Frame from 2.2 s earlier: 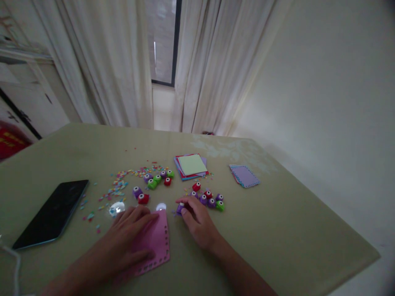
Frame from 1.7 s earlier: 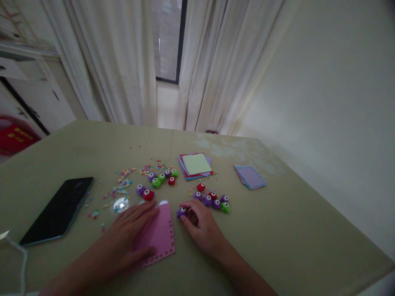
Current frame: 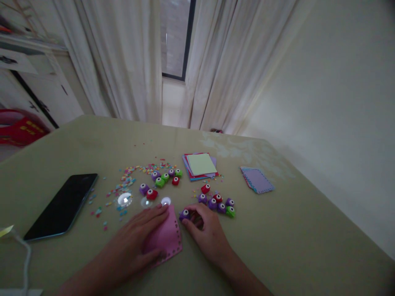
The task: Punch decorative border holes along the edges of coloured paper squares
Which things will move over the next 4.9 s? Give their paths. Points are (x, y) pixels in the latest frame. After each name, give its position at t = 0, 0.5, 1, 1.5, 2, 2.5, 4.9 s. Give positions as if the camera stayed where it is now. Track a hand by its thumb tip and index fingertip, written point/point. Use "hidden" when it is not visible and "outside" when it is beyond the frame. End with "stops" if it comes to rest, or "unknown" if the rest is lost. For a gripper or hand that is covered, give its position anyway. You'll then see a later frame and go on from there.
left hand: (159, 248)/(168, 211) (162, 248)/(170, 213) (168, 257)/(175, 215) (166, 254)/(175, 216) (159, 253)/(173, 220) (160, 243)/(168, 213) (213, 192)/(212, 200)

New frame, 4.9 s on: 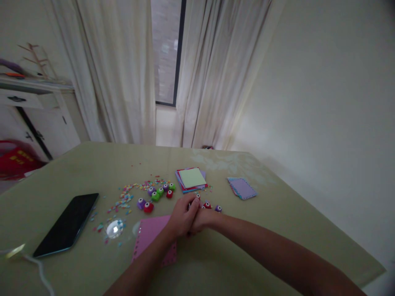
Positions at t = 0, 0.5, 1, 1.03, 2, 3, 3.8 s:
pink paper square: (154, 238) (154, 238) (159, 238) (159, 238) (158, 240) (161, 241) (163, 241)
purple craft punch: hidden hidden (181, 220) (185, 218) (195, 202) stops
red craft punch: (169, 194) (169, 194) (169, 194) (169, 194) (181, 222) (180, 220) (178, 223)
left hand: (201, 198)/(201, 206) (172, 207)/(178, 206) (162, 226)/(168, 216) (162, 226)/(168, 216) (164, 245)/(164, 219) (168, 248)/(169, 220) (169, 250)/(170, 218)

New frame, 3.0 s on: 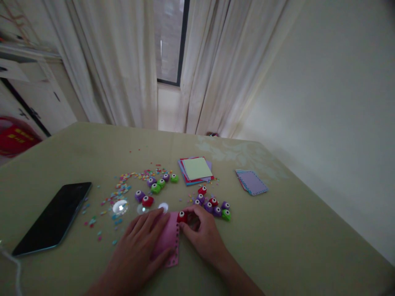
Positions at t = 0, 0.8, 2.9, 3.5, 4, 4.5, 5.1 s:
pink paper square: (161, 238) (163, 239) (155, 239) (155, 239) (165, 248) (165, 258) (160, 241)
red craft punch: (182, 217) (180, 221) hidden hidden (178, 220) (185, 213) (192, 205)
red craft punch: (147, 201) (147, 201) (147, 201) (147, 201) (147, 201) (145, 201) (186, 219)
left hand: (168, 245)/(170, 215) (169, 247)/(171, 213) (204, 188)/(210, 191) (198, 187)/(207, 193) (178, 235)/(178, 210) (174, 254)/(184, 232) (163, 245)/(175, 220)

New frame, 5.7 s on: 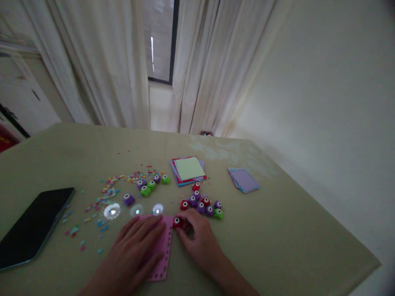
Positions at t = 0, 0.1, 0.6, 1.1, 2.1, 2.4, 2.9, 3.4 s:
left hand: (158, 250)/(167, 223) (158, 249)/(167, 223) (159, 249)/(167, 222) (160, 250)/(170, 222) (157, 241)/(167, 224) (158, 247)/(166, 231) stops
right hand: (178, 230)/(173, 220) (178, 231)/(174, 219) (178, 229)/(173, 218) (178, 228)/(173, 218) (178, 217)/(184, 223) (173, 217)/(182, 222) (173, 218)/(179, 224) (174, 221)/(182, 222)

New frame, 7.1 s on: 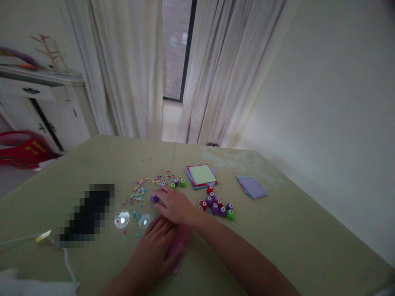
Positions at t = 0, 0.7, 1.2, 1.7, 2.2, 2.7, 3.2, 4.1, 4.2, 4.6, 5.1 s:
pink paper square: (170, 243) (172, 245) (172, 246) (173, 243) (173, 244) (174, 239) (172, 225) (173, 221) stops
purple craft punch: (155, 198) (194, 220) (195, 219) (196, 218) (194, 219) (195, 221) (194, 230) (195, 219) (195, 219) (195, 219) (195, 224)
left hand: (182, 246)/(186, 228) (180, 249)/(181, 220) (181, 250)/(182, 222) (181, 247)/(182, 222) (181, 248)/(183, 222) (173, 249)/(185, 225) (170, 242)/(184, 225) (174, 235)/(179, 220) stops
right hand: (155, 206)/(152, 195) (197, 224)/(190, 220) (197, 224)/(193, 214) (197, 224)/(195, 216) (196, 226)/(193, 217) (198, 226)/(193, 218) (198, 233)/(192, 226) (197, 226)/(196, 219) (197, 226)/(197, 219) (196, 224)/(197, 217) (196, 229)/(194, 222)

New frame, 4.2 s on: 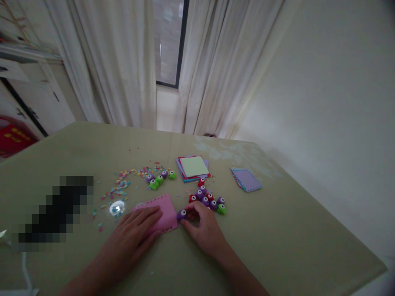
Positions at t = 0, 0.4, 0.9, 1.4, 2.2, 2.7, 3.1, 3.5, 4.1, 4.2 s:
purple craft punch: (182, 215) (182, 214) (181, 220) (178, 223) stops
left hand: (157, 231)/(164, 214) (157, 229)/(164, 214) (157, 228)/(164, 212) (155, 229)/(165, 210) (156, 227)/(167, 209) (157, 226)/(167, 208) (157, 228)/(167, 208) (157, 229)/(167, 208) (162, 217)/(172, 198) (173, 220)/(181, 201)
right hand: (183, 222)/(183, 214) (183, 220)/(183, 213) (181, 225)/(180, 218) (178, 228)/(176, 220) (178, 230)/(176, 219) (178, 230)/(176, 221) (178, 230)/(176, 220) (177, 230)/(176, 220) (177, 218)/(185, 219) (176, 221)/(187, 221)

